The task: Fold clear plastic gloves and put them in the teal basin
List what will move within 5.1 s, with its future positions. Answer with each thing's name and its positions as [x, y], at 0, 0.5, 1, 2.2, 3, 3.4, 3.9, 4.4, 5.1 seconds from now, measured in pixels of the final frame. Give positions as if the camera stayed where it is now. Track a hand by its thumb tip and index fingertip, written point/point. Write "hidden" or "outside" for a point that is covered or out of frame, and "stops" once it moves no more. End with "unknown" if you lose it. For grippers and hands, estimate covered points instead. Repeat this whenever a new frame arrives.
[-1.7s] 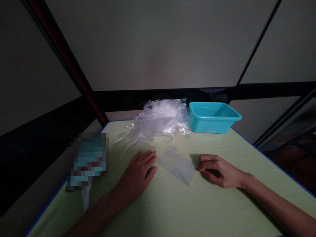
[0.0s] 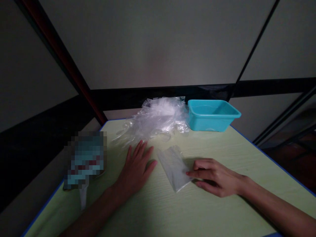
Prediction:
left hand: [154, 161]/[153, 150] [169, 203]/[179, 175] outside/[188, 185] [169, 219]/[176, 179] [170, 218]/[179, 182] [171, 221]/[179, 185] [170, 222]/[179, 187] [171, 224]/[181, 189] [170, 227]/[182, 191]
right hand: [197, 185]/[185, 177] [199, 177]/[191, 175] [200, 176]/[192, 175] [202, 188]/[189, 181] [199, 207]/[184, 196] [197, 213]/[180, 193] [198, 219]/[179, 196] [202, 204]/[186, 188] [203, 186]/[195, 184]

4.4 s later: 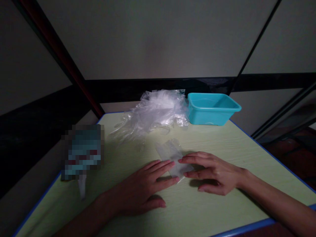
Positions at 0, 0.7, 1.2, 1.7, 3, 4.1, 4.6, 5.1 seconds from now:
folded clear plastic glove: [174, 159] [175, 159] [175, 160] [175, 166] [175, 166] [174, 163] [174, 163] [175, 166]
left hand: [169, 212]/[180, 179] [169, 214]/[180, 181] [167, 211]/[179, 184] [159, 181]/[172, 166] [159, 184]/[172, 179] [175, 214]/[187, 195] [172, 208]/[186, 192] [161, 173]/[170, 168]
right hand: [200, 193]/[184, 178] [201, 177]/[193, 175] [200, 178]/[191, 176] [200, 190]/[192, 189] [196, 180]/[197, 185] [190, 176]/[177, 152] [190, 171]/[179, 156] [194, 183]/[194, 183]

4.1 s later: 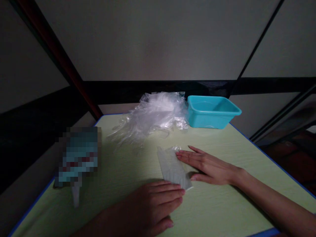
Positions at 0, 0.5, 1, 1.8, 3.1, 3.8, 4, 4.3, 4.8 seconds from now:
folded clear plastic glove: [173, 169] [174, 169] [175, 171] [175, 171] [170, 157] [169, 157] [167, 158] stops
left hand: [174, 225]/[187, 203] [172, 218]/[186, 200] [160, 180]/[170, 174] [159, 178]/[168, 173] [158, 162]/[153, 151] [156, 159]/[151, 152] [153, 161]/[154, 155] [167, 186]/[171, 157] unknown
right hand: [191, 183]/[177, 157] [190, 177]/[179, 161] [194, 191]/[195, 190] [194, 189]/[195, 190] [174, 148]/[176, 144] [180, 146]/[174, 146] [176, 158]/[167, 147] [170, 174]/[164, 152] [169, 177]/[165, 152]

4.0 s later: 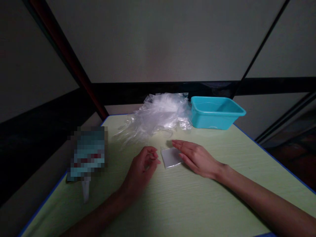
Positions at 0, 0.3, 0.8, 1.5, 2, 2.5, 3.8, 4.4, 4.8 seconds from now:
left hand: [158, 160]/[158, 154] [171, 185]/[175, 157] unknown
right hand: [180, 157]/[171, 147] [174, 173]/[168, 151] [173, 176]/[169, 151] [174, 174]/[172, 150] [172, 177]/[170, 148] [171, 178]/[169, 151] [183, 164]/[186, 165] [183, 164]/[185, 165] [183, 162]/[181, 162]

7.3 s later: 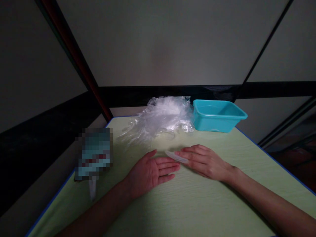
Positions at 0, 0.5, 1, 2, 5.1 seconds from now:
folded clear plastic glove: [177, 157] [169, 165] [168, 163] [189, 152] [203, 150]
left hand: [164, 152]/[176, 162] [165, 160]/[169, 156] [163, 157]/[171, 155] [171, 162]/[176, 158] unknown
right hand: [189, 166]/[176, 163] [193, 163]/[180, 162] [184, 174]/[171, 152] [189, 144]/[184, 138] [211, 142]/[199, 143]

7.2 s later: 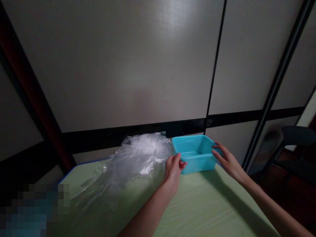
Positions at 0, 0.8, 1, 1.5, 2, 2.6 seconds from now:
left hand: [179, 152]/[182, 155] outside outside outside outside outside
right hand: [213, 150]/[211, 148] [141, 183]/[135, 179] [139, 178]/[132, 172] [141, 164]/[135, 154] [113, 180]/[107, 167] [94, 208]/[109, 180]

